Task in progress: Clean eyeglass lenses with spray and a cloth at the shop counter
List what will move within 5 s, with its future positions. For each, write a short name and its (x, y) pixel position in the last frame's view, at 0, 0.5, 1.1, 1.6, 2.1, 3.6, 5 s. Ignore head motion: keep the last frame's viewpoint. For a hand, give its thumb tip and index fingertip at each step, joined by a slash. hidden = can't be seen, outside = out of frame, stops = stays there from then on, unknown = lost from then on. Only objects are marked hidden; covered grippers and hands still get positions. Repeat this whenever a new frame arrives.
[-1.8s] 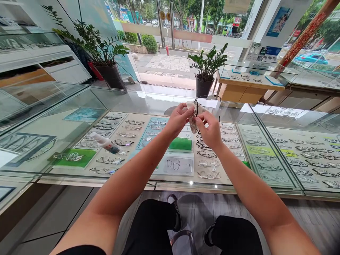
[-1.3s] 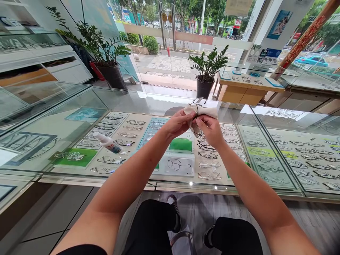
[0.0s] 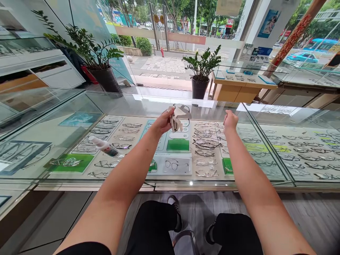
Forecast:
black thin-framed eyeglasses: (176, 118) (176, 120) (181, 123) (177, 120) (177, 121) (188, 113) (190, 115)
beige cleaning cloth: (178, 118) (179, 120) (186, 125) (180, 120) (180, 121) (187, 115) (186, 117)
left hand: (175, 107)/(175, 110) (178, 110)/(177, 114) (190, 116)/(188, 117) (181, 109)/(180, 114) (181, 109)/(180, 115) (190, 107)/(189, 111) (189, 108)/(190, 112)
right hand: (226, 111)/(230, 117) (221, 114)/(226, 121) (220, 114)/(224, 121) (220, 114)/(224, 121) (219, 114)/(223, 121) (193, 116)/(194, 127) (188, 120)/(189, 122)

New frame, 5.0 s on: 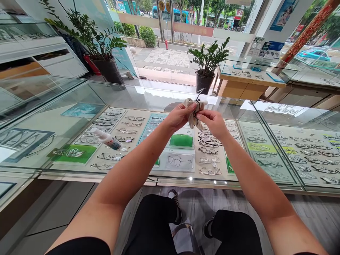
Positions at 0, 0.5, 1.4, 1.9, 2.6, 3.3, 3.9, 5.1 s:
left hand: (197, 102)/(197, 107) (194, 103)/(196, 107) (194, 100)/(198, 106) (201, 110)/(200, 109) (198, 105)/(199, 108) (198, 106)/(198, 110) (201, 108)/(198, 113) (199, 104)/(197, 112)
right hand: (195, 115)/(196, 117) (198, 114)/(196, 118) (194, 117)/(193, 117) (193, 117)/(195, 122) (198, 113)/(198, 117) (201, 111)/(200, 115) (194, 118)/(194, 119) (197, 114)/(198, 120)

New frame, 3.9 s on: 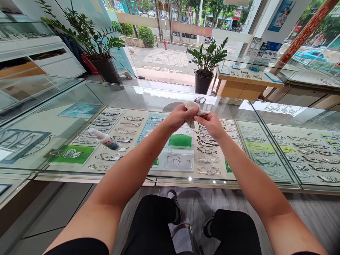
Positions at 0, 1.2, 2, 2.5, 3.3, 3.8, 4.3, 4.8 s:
black thin-framed eyeglasses: (198, 113) (196, 115) (195, 115) (194, 116) (192, 118) stops
beige cleaning cloth: (193, 112) (191, 114) (190, 113) (188, 114) (184, 118) (184, 119) (181, 113) (181, 113)
left hand: (200, 108)/(197, 113) (198, 104)/(196, 112) (195, 99)/(194, 108) (190, 102)/(191, 103) (189, 98)/(185, 109) (188, 99)/(184, 109) (187, 103)/(186, 103) (186, 107)/(189, 105)

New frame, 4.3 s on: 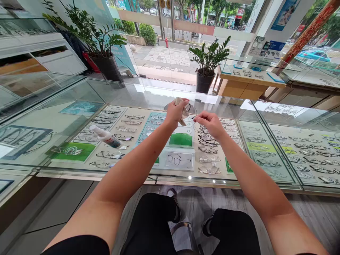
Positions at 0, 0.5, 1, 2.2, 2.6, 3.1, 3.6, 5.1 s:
black thin-framed eyeglasses: (193, 117) (193, 117) (194, 117) (197, 113) (196, 113) (196, 114) (197, 114) (204, 111)
beige cleaning cloth: (182, 112) (182, 112) (183, 113) (184, 125) (185, 124) (185, 123) (185, 119) hidden
left hand: (189, 101)/(188, 102) (188, 105)/(191, 104) (190, 105)/(192, 106) (199, 113)/(192, 118) (201, 114)/(193, 118) (201, 113)/(192, 116) (197, 109)/(194, 113) unknown
right hand: (194, 118)/(195, 121) (193, 118)/(195, 122) (194, 118)/(194, 122) (197, 113)/(196, 116) (195, 116)/(196, 120) (194, 117)/(197, 122) (195, 115)/(197, 119) (207, 110)/(203, 112)

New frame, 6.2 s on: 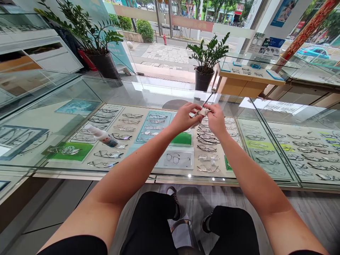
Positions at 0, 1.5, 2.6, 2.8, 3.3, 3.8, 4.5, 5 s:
black thin-framed eyeglasses: (205, 108) (198, 109) (201, 109) (201, 109) (200, 110) (200, 110) (199, 113) (199, 110)
left hand: (202, 117)/(202, 112) (194, 115)/(195, 115) (199, 118)/(200, 120) (199, 118)/(200, 120) (197, 118)/(198, 121) (198, 118)/(197, 121) (196, 121)/(197, 124) (195, 116)/(196, 121)
right hand: (208, 112)/(202, 106) (197, 115)/(193, 111) (199, 114)/(197, 113) (199, 114)/(197, 114) (199, 116)/(197, 115) (200, 115)/(197, 116) (198, 119)/(198, 119) (198, 116)/(195, 114)

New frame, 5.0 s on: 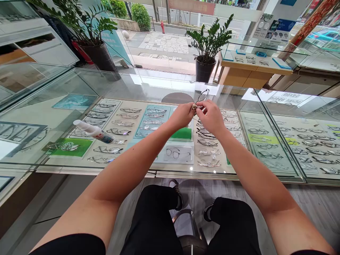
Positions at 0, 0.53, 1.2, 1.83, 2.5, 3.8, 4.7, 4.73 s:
black thin-framed eyeglasses: (198, 103) (199, 99) (198, 100) (199, 100) (210, 94) (206, 98) (199, 93) (199, 92)
beige cleaning cloth: (194, 108) (194, 105) (194, 106) (194, 105) (185, 101) hidden hidden hidden
left hand: (194, 109)/(196, 114) (191, 105)/(193, 109) (191, 105)/(196, 107) (193, 105)/(195, 107) (185, 96)/(185, 100) (201, 98)/(195, 92) (197, 93)/(187, 91) (197, 93)/(187, 91)
right hand: (198, 109)/(195, 107) (199, 102)/(202, 109) (198, 102)/(203, 110) (199, 102)/(202, 111) (212, 92)/(211, 102) (206, 99)/(206, 106) (203, 100)/(206, 93) (203, 100)/(206, 93)

